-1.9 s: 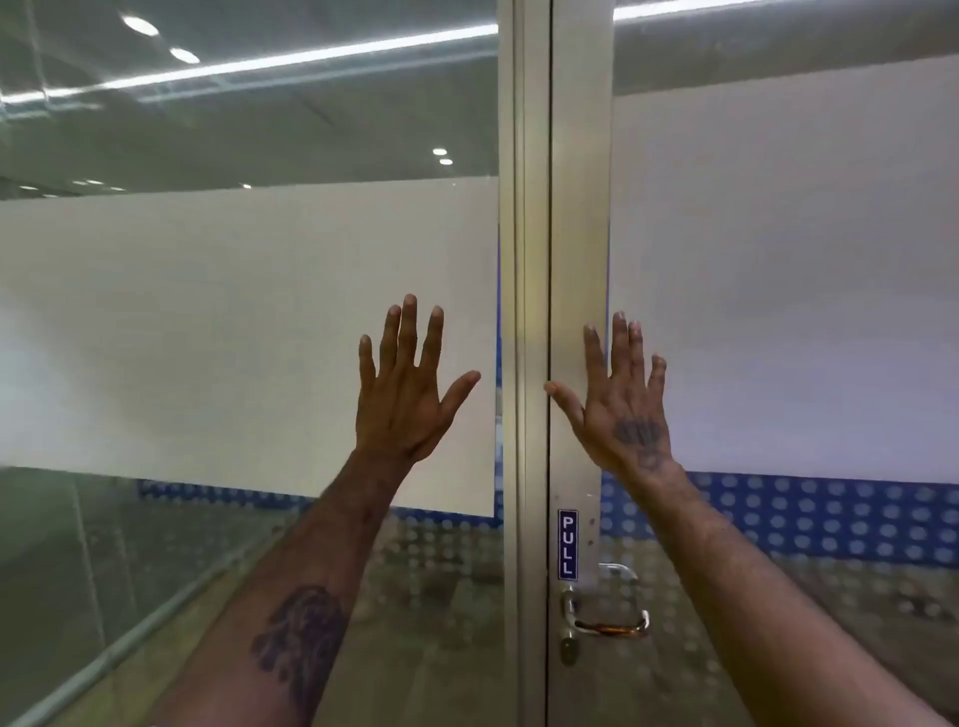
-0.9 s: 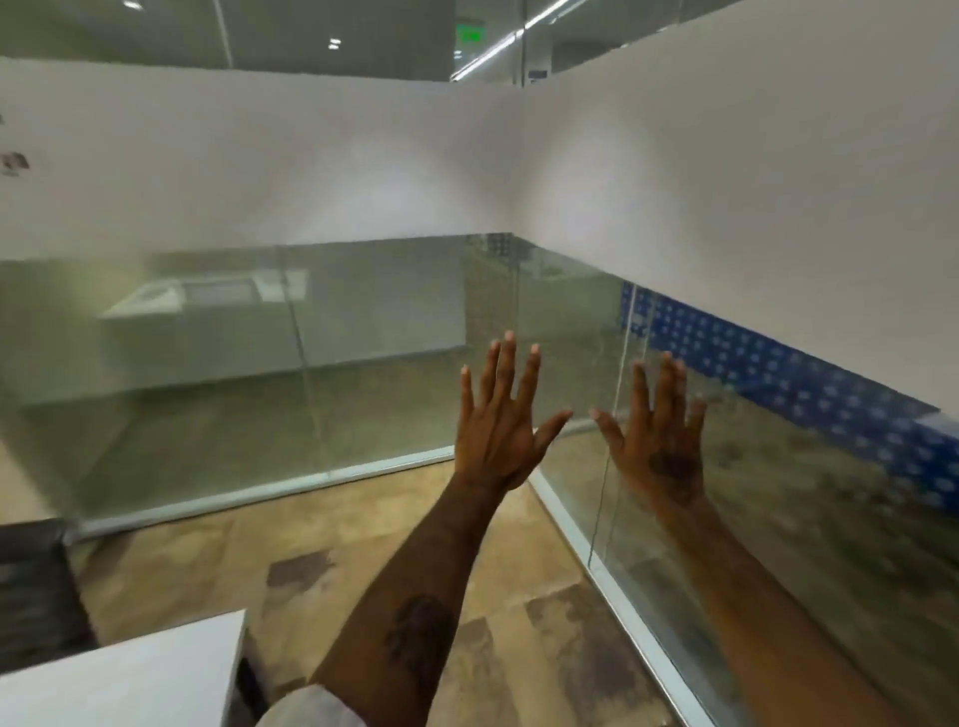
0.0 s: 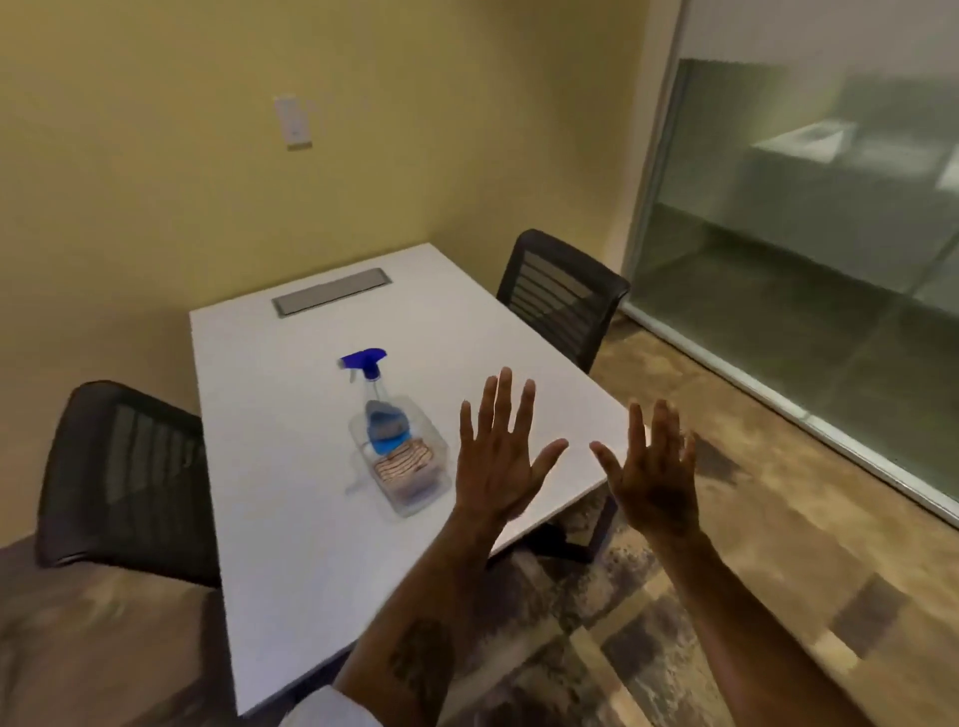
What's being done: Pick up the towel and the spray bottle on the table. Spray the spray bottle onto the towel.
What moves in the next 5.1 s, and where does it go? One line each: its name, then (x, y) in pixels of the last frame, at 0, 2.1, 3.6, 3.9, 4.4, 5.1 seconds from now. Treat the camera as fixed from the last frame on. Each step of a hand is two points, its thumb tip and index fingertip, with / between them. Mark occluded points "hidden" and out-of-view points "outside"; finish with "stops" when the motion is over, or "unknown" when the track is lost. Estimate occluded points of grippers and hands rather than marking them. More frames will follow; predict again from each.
red and white striped towel: (406, 468) (401, 454) (339, 398) (317, 406) (330, 402) (307, 392)
left hand: (561, 440)/(526, 381) (395, 449)/(388, 447) (291, 403)/(332, 403) (288, 415)/(331, 409) (291, 405)/(329, 406) (271, 393)/(298, 390)
right hand: (595, 447)/(635, 411) (397, 445)/(403, 433) (320, 411)/(316, 382) (318, 399)/(317, 392) (350, 464)/(322, 435) (363, 386)/(356, 362)

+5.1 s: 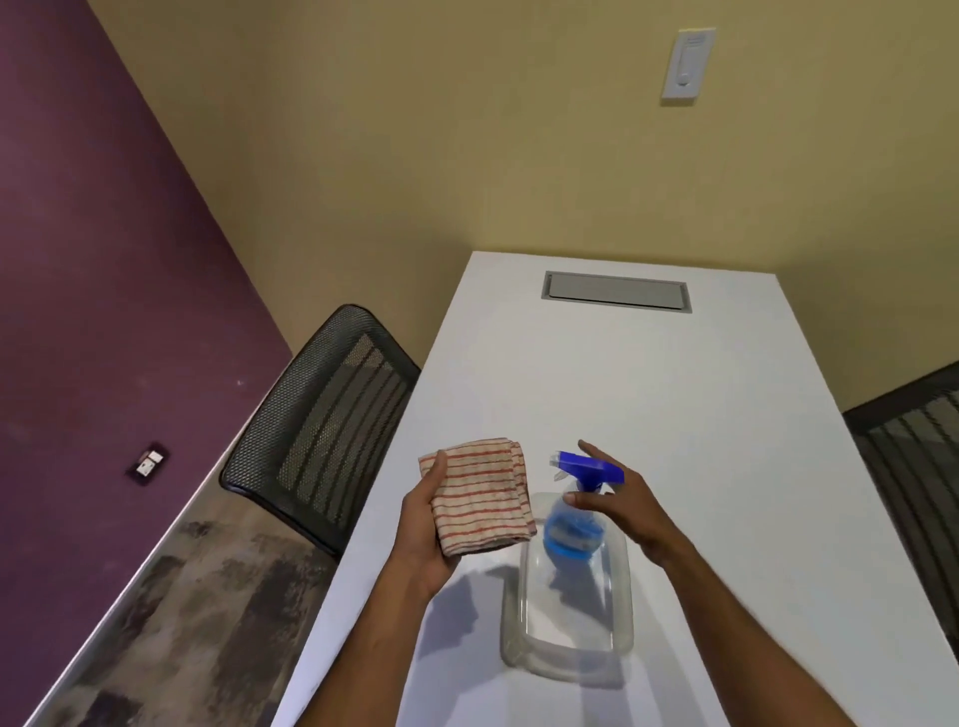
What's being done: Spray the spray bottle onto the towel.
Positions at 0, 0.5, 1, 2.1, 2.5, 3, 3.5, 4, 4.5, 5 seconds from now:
red and white striped towel: (482, 496) (466, 439) (480, 411) (480, 416) (481, 425) (449, 450) (440, 459) (445, 463) (447, 464) (421, 481)
spray bottle with blue trigger head: (577, 513) (608, 511) (624, 612) (598, 639) (607, 651) (584, 557) (557, 519) (573, 518) (571, 522) (525, 564)
left hand: (449, 458)/(483, 463) (426, 398)/(469, 405) (435, 370)/(483, 373) (432, 377)/(479, 378) (432, 384)/(479, 387) (396, 411)/(446, 412) (387, 419)/(439, 420) (392, 425)/(442, 428) (399, 422)/(448, 427) (362, 424)/(424, 436)
right hand: (564, 499)/(576, 450) (584, 454)/(596, 431) (552, 503)/(554, 506) (535, 539)/(556, 549) (550, 544)/(567, 559) (562, 481)/(581, 459) (567, 472)/(573, 458) (580, 470)/(590, 461) (580, 480)/(591, 466) (481, 425)/(462, 425)

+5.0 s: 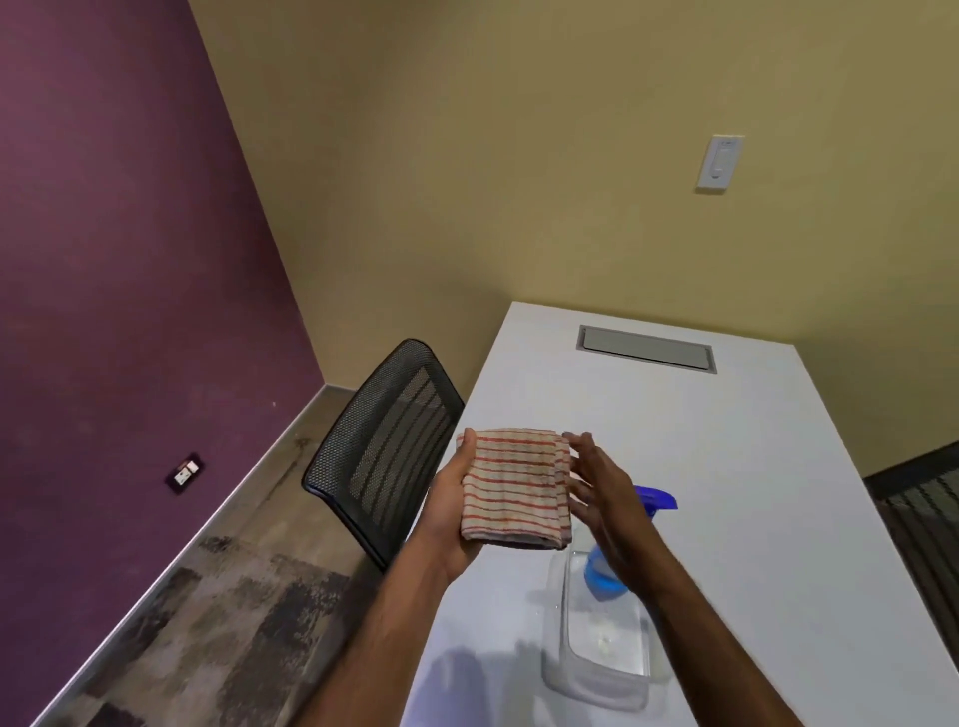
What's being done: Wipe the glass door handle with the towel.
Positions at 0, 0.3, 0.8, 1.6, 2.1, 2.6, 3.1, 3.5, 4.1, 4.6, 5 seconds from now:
red and white striped towel: (517, 487) (465, 524) outside hidden hidden hidden hidden hidden hidden hidden hidden
left hand: (469, 436)/(514, 452) (407, 471)/(459, 480) outside unknown
right hand: (579, 442)/(552, 444) (508, 482)/(450, 484) outside unknown

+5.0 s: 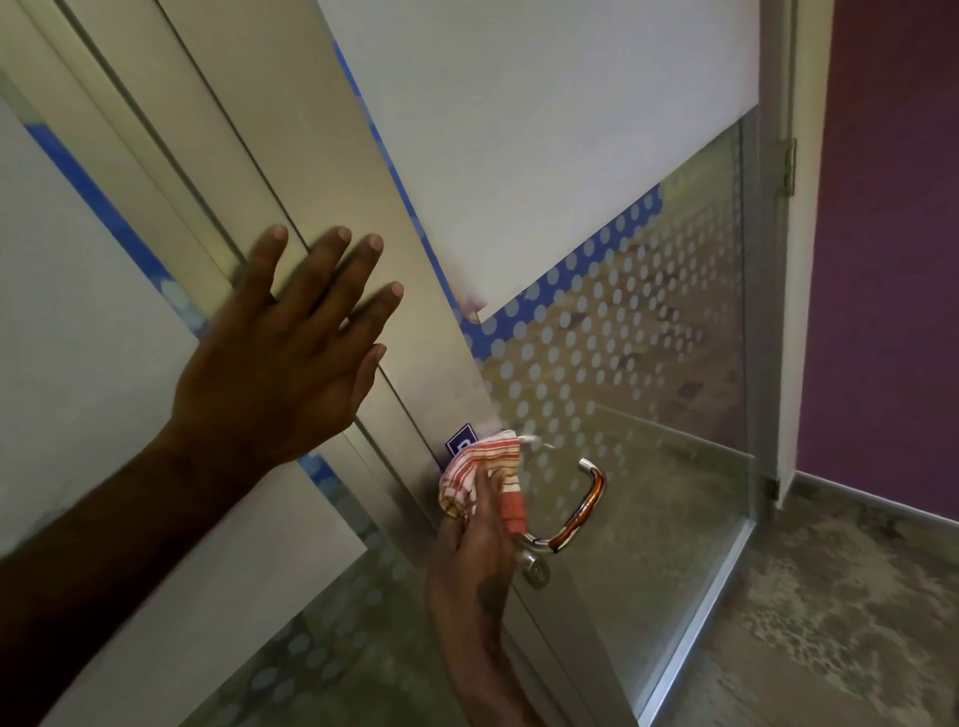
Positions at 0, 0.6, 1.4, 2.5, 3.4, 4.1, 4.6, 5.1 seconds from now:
red and white striped towel: (482, 478) (511, 448) (592, 434) (595, 488) (587, 521) (571, 543) (589, 553) (640, 471)
right hand: (452, 508)/(480, 457) (475, 494)/(504, 436) (604, 448)/(583, 411) (608, 517)/(565, 472) (561, 566)/(550, 516) (550, 574)/(524, 555) (578, 600)/(566, 599) (640, 476)/(612, 427)

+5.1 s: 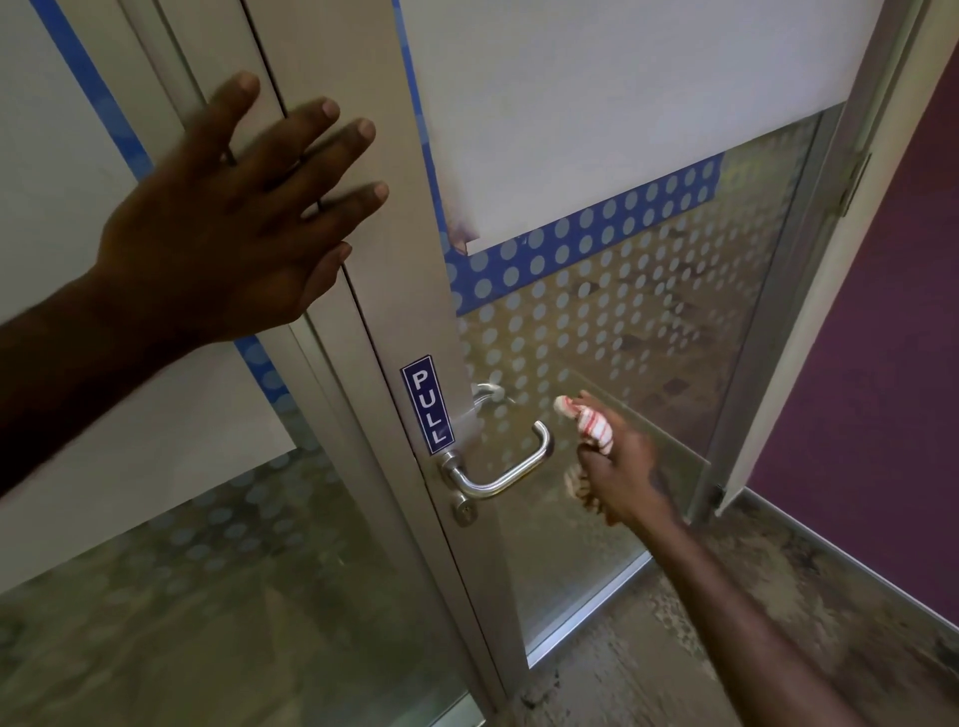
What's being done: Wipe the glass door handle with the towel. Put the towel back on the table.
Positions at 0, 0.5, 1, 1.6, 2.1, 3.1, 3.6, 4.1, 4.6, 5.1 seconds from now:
red and white striped towel: (587, 447) (502, 526) (416, 551) (514, 575) outside hidden hidden hidden hidden hidden
left hand: (340, 234)/(366, 150) (337, 234)/(367, 151) (335, 231)/(365, 149) (404, 327)/(386, 277) (623, 705)/outside unknown
right hand: (585, 451)/(574, 398) (507, 537)/(533, 480) (416, 568)/(445, 494) (534, 619)/(505, 554) outside unknown

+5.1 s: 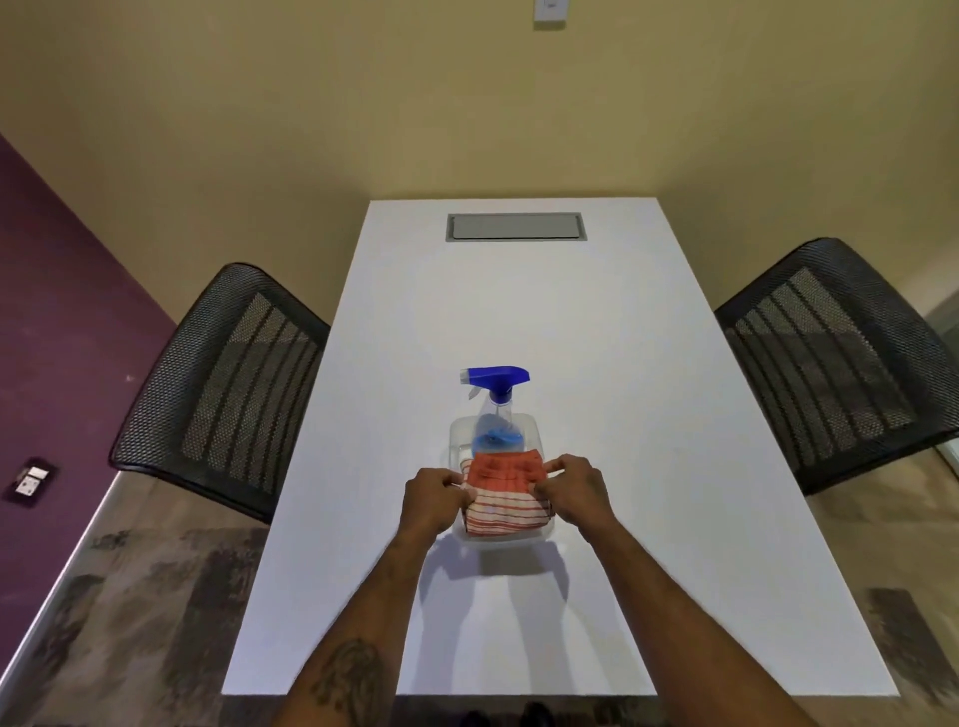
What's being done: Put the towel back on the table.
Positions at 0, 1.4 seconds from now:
left hand: (471, 491)/(463, 483) (512, 506)/(489, 482)
right hand: (529, 486)/(542, 474) (489, 514)/(506, 484)

